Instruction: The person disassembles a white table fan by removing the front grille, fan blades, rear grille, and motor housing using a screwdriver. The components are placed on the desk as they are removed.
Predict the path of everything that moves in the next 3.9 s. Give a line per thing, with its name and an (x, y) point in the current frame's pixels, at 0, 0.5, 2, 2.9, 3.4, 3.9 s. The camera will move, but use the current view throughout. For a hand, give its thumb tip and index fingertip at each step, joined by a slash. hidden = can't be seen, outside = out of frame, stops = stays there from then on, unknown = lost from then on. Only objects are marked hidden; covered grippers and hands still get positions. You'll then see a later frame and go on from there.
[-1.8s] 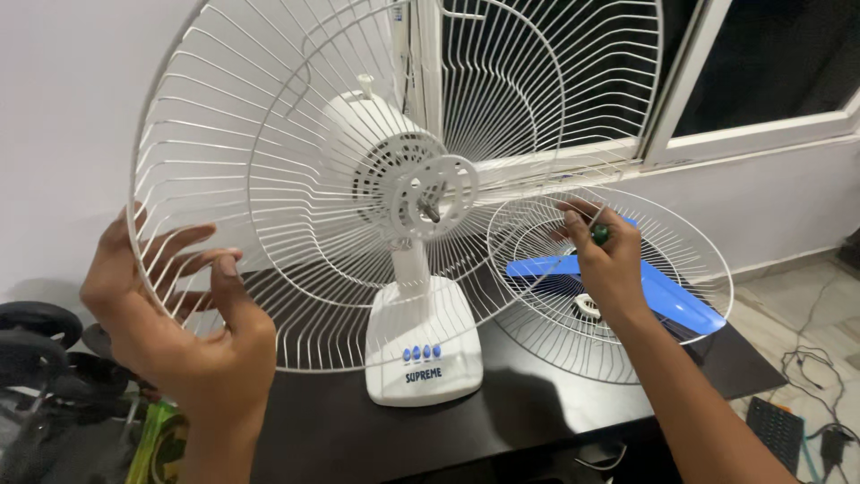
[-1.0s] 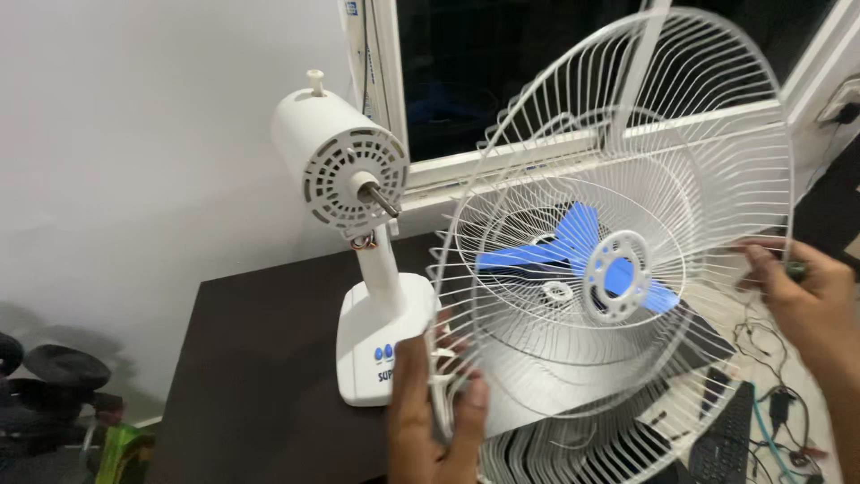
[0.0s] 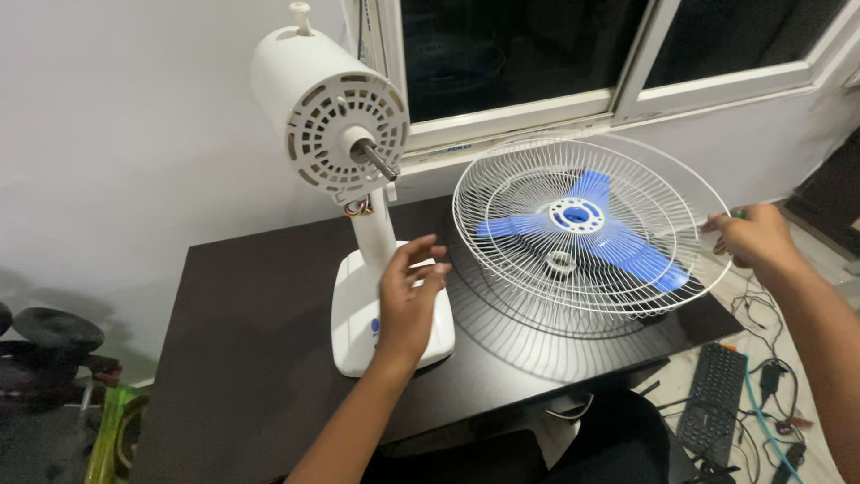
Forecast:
white table fan body: (372, 229) (365, 232) (299, 281) (310, 272) (292, 269) (303, 268)
green-handled screwdriver: (739, 215) hidden (451, 285) (445, 281) (441, 292) (438, 301)
left hand: (442, 268)/(430, 243) (395, 241)/(339, 217) (297, 306)/(302, 259) (290, 289)/(303, 256) (316, 287)/(325, 243) (401, 277)/(383, 266)
right hand: (713, 217)/(707, 227) (720, 219)/(740, 229) (412, 319)/(419, 201) (403, 305)/(437, 222) (400, 302)/(435, 233) (417, 305)/(437, 237)

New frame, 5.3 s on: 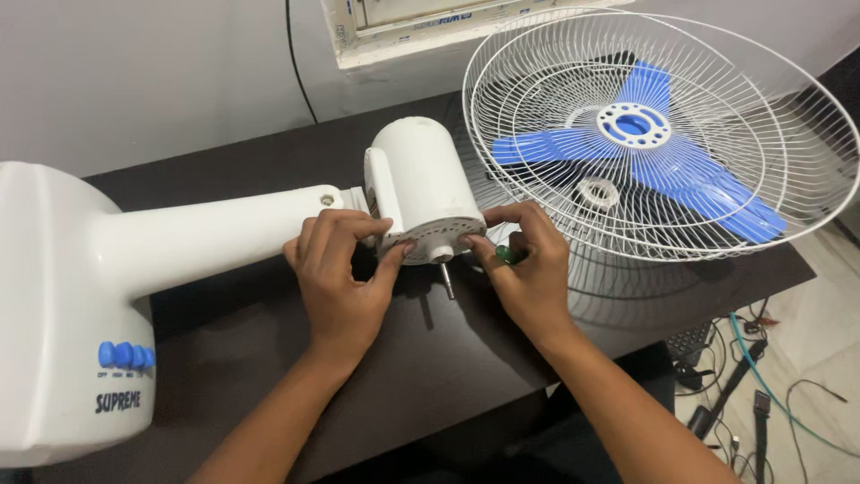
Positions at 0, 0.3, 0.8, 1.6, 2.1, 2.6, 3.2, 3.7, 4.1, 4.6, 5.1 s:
white table fan body: (262, 226) (261, 222) (259, 229) (258, 228) (260, 228) (256, 229) (257, 222) (250, 228) (244, 225) (248, 222) (253, 217)
green-handled screwdriver: (503, 254) (496, 253) (528, 244) (508, 242) (512, 234) (556, 268) (509, 262) (499, 233) (485, 219) (511, 243) (520, 245)
left hand: (410, 247)/(385, 230) (415, 248)/(386, 228) (416, 250)/(386, 234) (423, 253)/(388, 189) (421, 249)/(392, 194) (423, 251)/(387, 193) (410, 251)/(380, 224) (405, 245)/(379, 235) (402, 246)/(379, 236) (411, 253)/(379, 229) (461, 248)/(458, 177)
right hand: (467, 239)/(485, 222) (470, 237)/(487, 224) (475, 237)/(482, 219) (452, 245)/(485, 225) (453, 243)/(485, 235) (501, 247)/(505, 231) (475, 246)/(483, 202) (446, 240)/(466, 200) (429, 246)/(468, 206) (453, 236)/(470, 199) (481, 221)/(477, 201)

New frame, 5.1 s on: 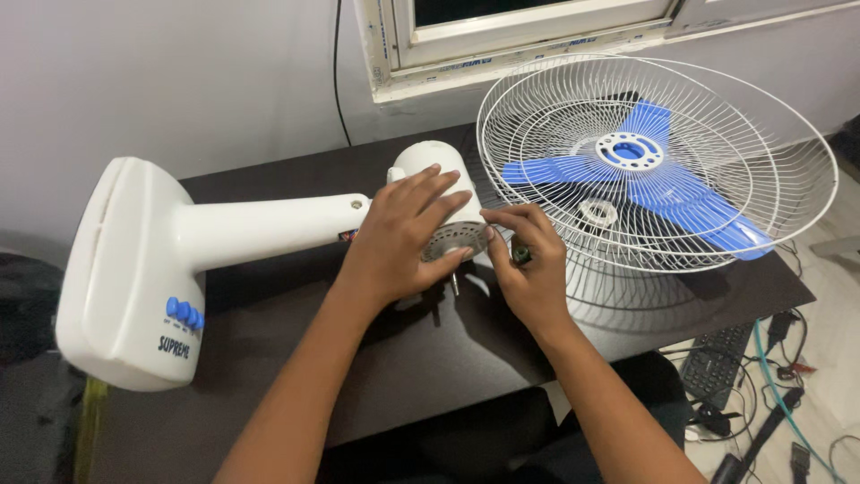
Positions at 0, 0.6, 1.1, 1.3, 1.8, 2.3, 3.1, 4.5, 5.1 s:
white table fan body: (298, 222) (291, 233) (295, 232) (295, 230) (301, 223) (294, 228) (291, 228) (296, 224) (281, 222)
green-handled screwdriver: (520, 253) (523, 249) (509, 239) (511, 241) (509, 256) (487, 273) (489, 269) (505, 275) (455, 239)
left hand: (468, 254)/(466, 193) (467, 261)/(463, 199) (468, 260)/(467, 199) (464, 259)/(463, 201) (398, 273)/(382, 257) (407, 269)/(389, 277) (408, 277)/(387, 284) (424, 268)/(444, 179) (387, 195)/(375, 186)
right hand: (487, 232)/(483, 214) (471, 250)/(483, 229) (468, 249)/(493, 239) (469, 247)/(492, 236) (475, 244)/(496, 233) (466, 262)/(493, 243) (463, 260)/(488, 239) (516, 268)/(494, 248) (411, 252)/(403, 215)

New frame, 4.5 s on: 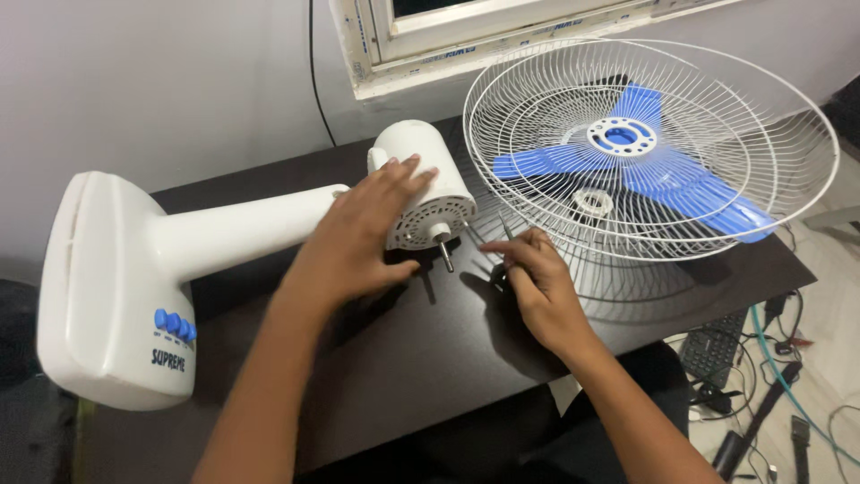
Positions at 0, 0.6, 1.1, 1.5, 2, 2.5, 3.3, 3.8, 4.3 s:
white table fan body: (275, 223) (260, 222) (263, 220) (261, 219) (269, 221) (285, 214) (287, 225) (292, 203) (293, 205)
green-handled screwdriver: (494, 268) (443, 232) (398, 202) (408, 211) (403, 216) (511, 256) hidden hidden hidden
left hand: (412, 263)/(428, 171) (370, 190)/(357, 180) (370, 189)/(359, 184) (374, 191)/(362, 190) (378, 196)/(368, 193) (428, 234)/(406, 201) (440, 246)/(419, 210) (444, 240)/(439, 191) (446, 243)/(439, 195)
right hand: (506, 260)/(483, 240) (398, 247)/(387, 210) (399, 261)/(394, 233) (404, 262)/(407, 244) (405, 261)/(413, 248) (473, 233)/(485, 197) (460, 240)/(480, 221) (457, 244)/(474, 227) (466, 247)/(476, 231)

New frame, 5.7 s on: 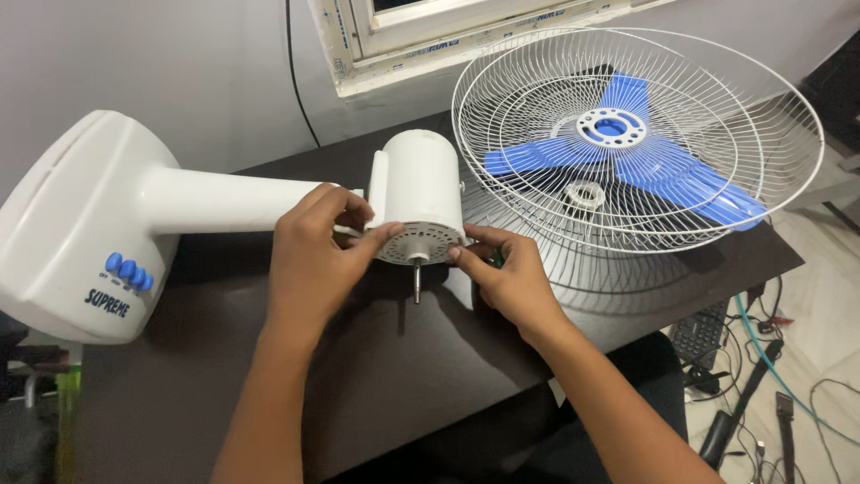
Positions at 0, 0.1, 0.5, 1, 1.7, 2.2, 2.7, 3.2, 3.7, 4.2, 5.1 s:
white table fan body: (269, 206) (268, 206) (266, 202) (261, 209) (257, 212) (254, 254) (253, 257) (254, 256) stops
green-handled screwdriver: (496, 255) (495, 258) (501, 259) (488, 258) (471, 246) (494, 240) (477, 228) (485, 222) (494, 216) (485, 214) (480, 187)
left hand: (402, 230)/(369, 220) (398, 224)/(368, 219) (396, 207)/(366, 216) (398, 226)/(363, 233) (401, 251)/(368, 238) (409, 238)/(382, 235) (409, 242)/(378, 229) (439, 171)/(424, 158) (435, 168)/(423, 165) stops
right hand: (451, 254)/(459, 230) (450, 258)/(460, 231) (448, 259)/(462, 215) (444, 256)/(459, 220) (441, 246)/(457, 214) (470, 229)/(497, 189) (478, 226)/(481, 209) (479, 227)/(475, 213) (486, 218)/(478, 210) (483, 219)/(476, 209) (495, 188)/(483, 183)

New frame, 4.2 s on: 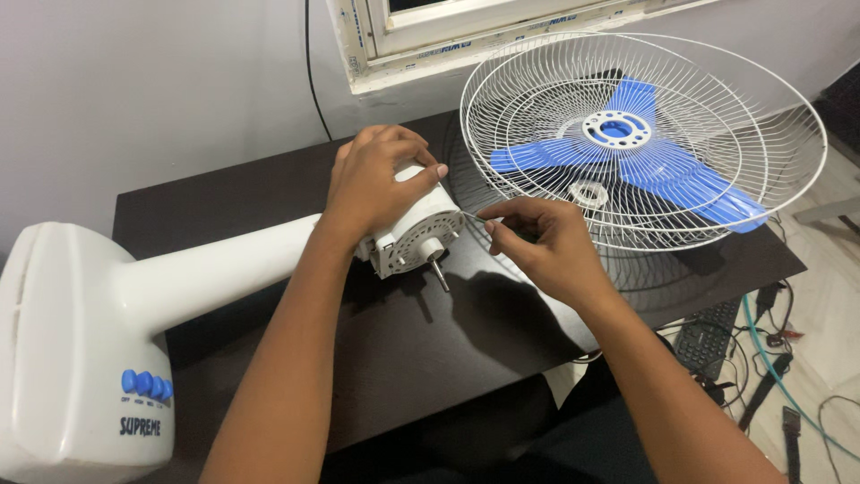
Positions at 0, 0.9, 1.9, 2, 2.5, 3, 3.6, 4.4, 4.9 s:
green-handled screwdriver: (492, 223) (487, 196) (464, 210) (466, 210) hidden hidden (501, 254) (473, 231) hidden
right hand: (490, 228)/(483, 218) (502, 197)/(491, 191) (481, 216)/(479, 206) (478, 215)/(476, 206) (469, 220)/(475, 215) (482, 218)/(486, 207) (477, 245)/(470, 227) stops

